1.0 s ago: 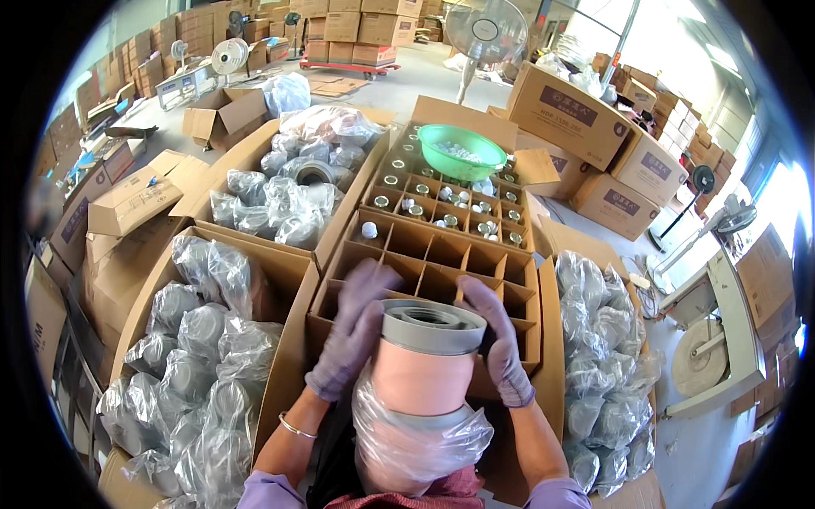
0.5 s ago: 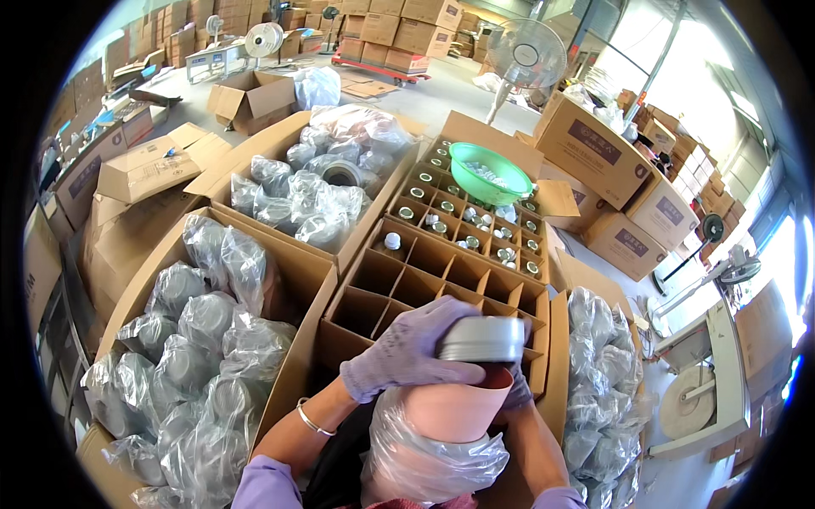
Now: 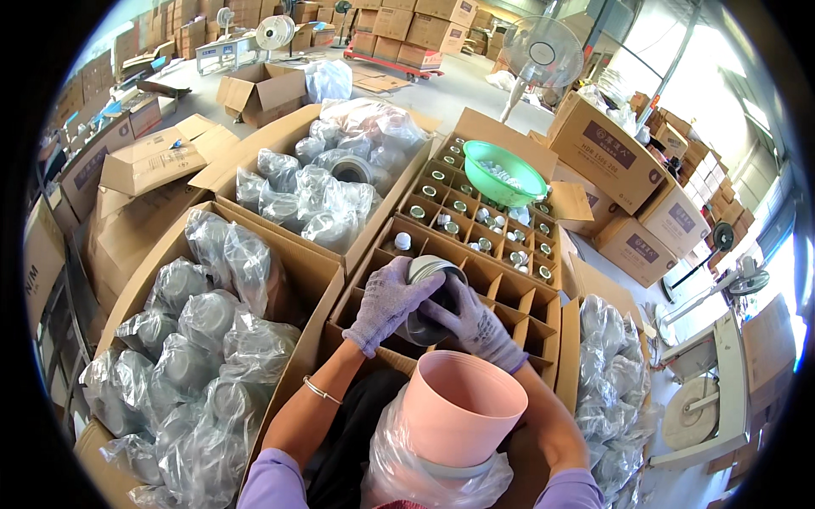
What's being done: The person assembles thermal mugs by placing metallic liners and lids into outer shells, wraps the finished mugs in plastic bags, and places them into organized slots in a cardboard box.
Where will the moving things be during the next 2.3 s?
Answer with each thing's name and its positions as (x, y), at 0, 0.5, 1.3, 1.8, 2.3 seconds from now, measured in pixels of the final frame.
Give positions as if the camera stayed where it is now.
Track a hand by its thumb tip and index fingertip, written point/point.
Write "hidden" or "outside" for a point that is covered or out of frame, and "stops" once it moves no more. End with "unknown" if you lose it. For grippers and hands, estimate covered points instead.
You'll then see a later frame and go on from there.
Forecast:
round grey lid: (432, 295) (423, 286) (386, 259) (353, 259) (374, 279)
left hand: (441, 274)/(421, 267) (425, 280)/(408, 270) (394, 265)/(378, 257) (321, 268)/(318, 246) (363, 293)/(359, 274)
right hand: (437, 322)/(421, 293) (432, 310)/(440, 284) (383, 281)/(398, 254) (388, 253)/(390, 236) (399, 260)/(402, 244)

